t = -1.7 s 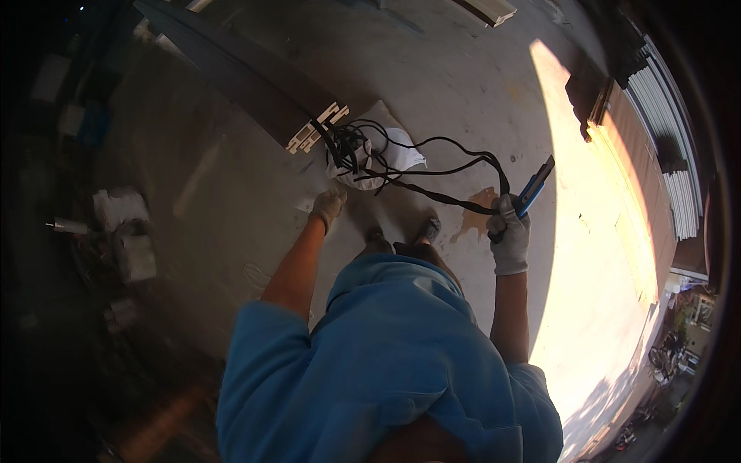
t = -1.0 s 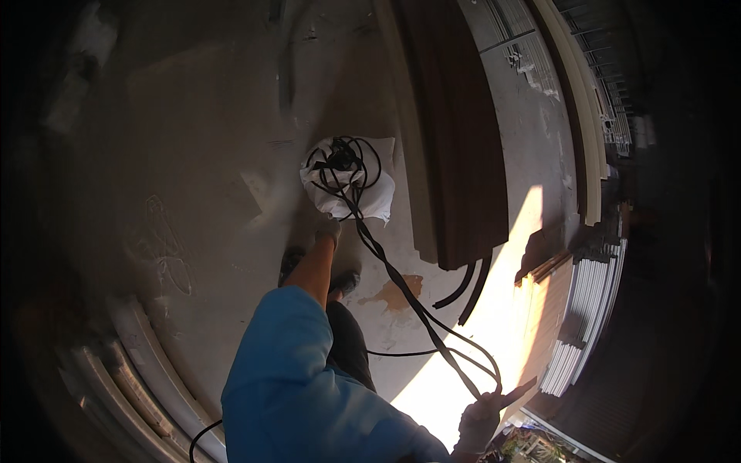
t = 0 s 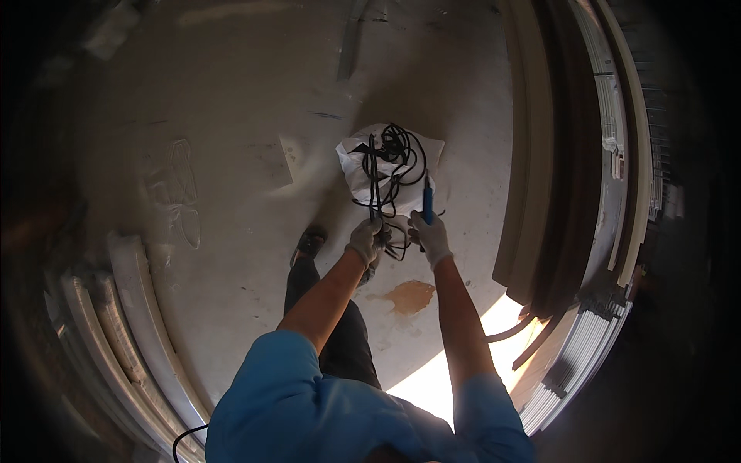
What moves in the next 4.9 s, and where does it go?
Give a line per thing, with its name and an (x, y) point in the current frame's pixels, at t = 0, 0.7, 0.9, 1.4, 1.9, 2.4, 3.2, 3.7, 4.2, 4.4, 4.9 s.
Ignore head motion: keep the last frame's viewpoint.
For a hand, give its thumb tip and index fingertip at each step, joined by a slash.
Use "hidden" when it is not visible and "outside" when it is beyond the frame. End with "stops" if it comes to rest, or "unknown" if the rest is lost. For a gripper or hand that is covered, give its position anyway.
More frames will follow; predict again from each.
long black rubber seal strip: (382, 197) (334, 233) (361, 228) (490, 354) (372, 286) (375, 320) (329, 232) (329, 194) (321, 238) (353, 245) (561, 357)
blue utility knife: (427, 201) (595, 272) (607, 300) (643, 297) (601, 318) (538, 306) (362, 187) (311, 203) (399, 296) (503, 314) outside
left hand: (377, 215)/(383, 217) (192, 164)/(197, 167) (193, 141)/(187, 132) (429, 356)/(434, 334) (141, 227)/(147, 222) (293, 420)/(278, 399) (385, 355)/(377, 349) (381, 362)/(378, 362) (374, 360)/(366, 356) (377, 339)/(370, 333) (477, 359)/(504, 321)
right hand: (414, 217)/(416, 219) (574, 289)/(572, 290) (594, 306)/(595, 309) (629, 313)/(624, 298) (596, 308)/(593, 307) (520, 308)/(518, 310) (351, 198)/(356, 199) (312, 211)/(318, 205) (389, 315)/(391, 310) (473, 348)/(480, 348) (591, 458)/(591, 446)

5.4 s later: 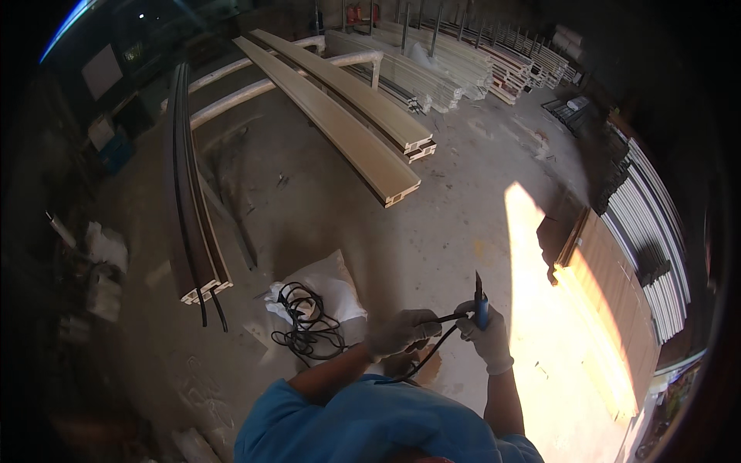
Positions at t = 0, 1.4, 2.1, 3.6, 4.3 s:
long black rubber seal strip: (423, 353) (446, 168) (419, 114) (360, 55) (349, 63)
blue utility knife: (479, 306) (488, 134) (451, 87) (326, 28) (263, 59)
long cream and brown frame profile: (353, 90) (353, 90) (353, 90) (353, 90) (285, 87)
left hand: (439, 325)/(438, 332) (491, 147)/(488, 151) (445, 84)/(446, 89) (349, 48)/(343, 53) (354, 59)/(351, 65)
right hand: (459, 321)/(462, 312) (490, 140)/(488, 131) (450, 93)/(442, 92) (326, 30)/(326, 31) (271, 60)/(266, 62)

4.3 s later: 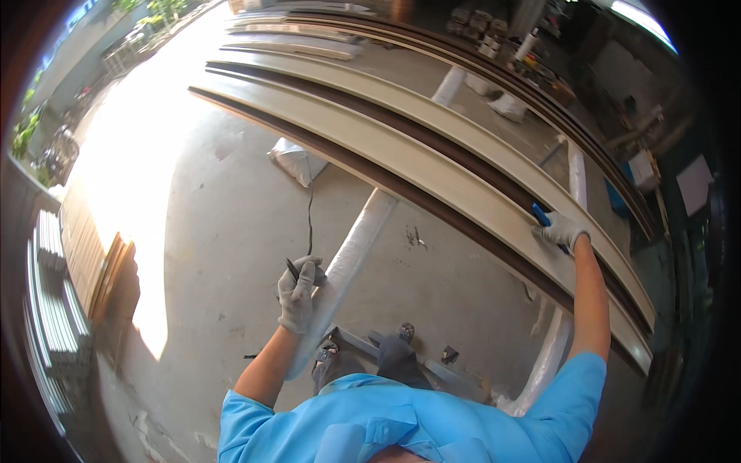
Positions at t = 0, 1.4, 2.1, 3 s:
long black rubber seal strip: (310, 231) (298, 262) (257, 259) (269, 258)
blue utility knife: (542, 216) (495, 323) (519, 308) (501, 287)
long cream and brown frame profile: (428, 179) (406, 224) (420, 241) (394, 254)
left hand: (308, 262)/(319, 262) (248, 258)/(256, 257) (204, 250)/(214, 243) (212, 243)/(223, 240)
right hand: (530, 228)/(538, 228) (508, 325)/(519, 297) (505, 320)/(527, 289) (495, 312)/(502, 272)

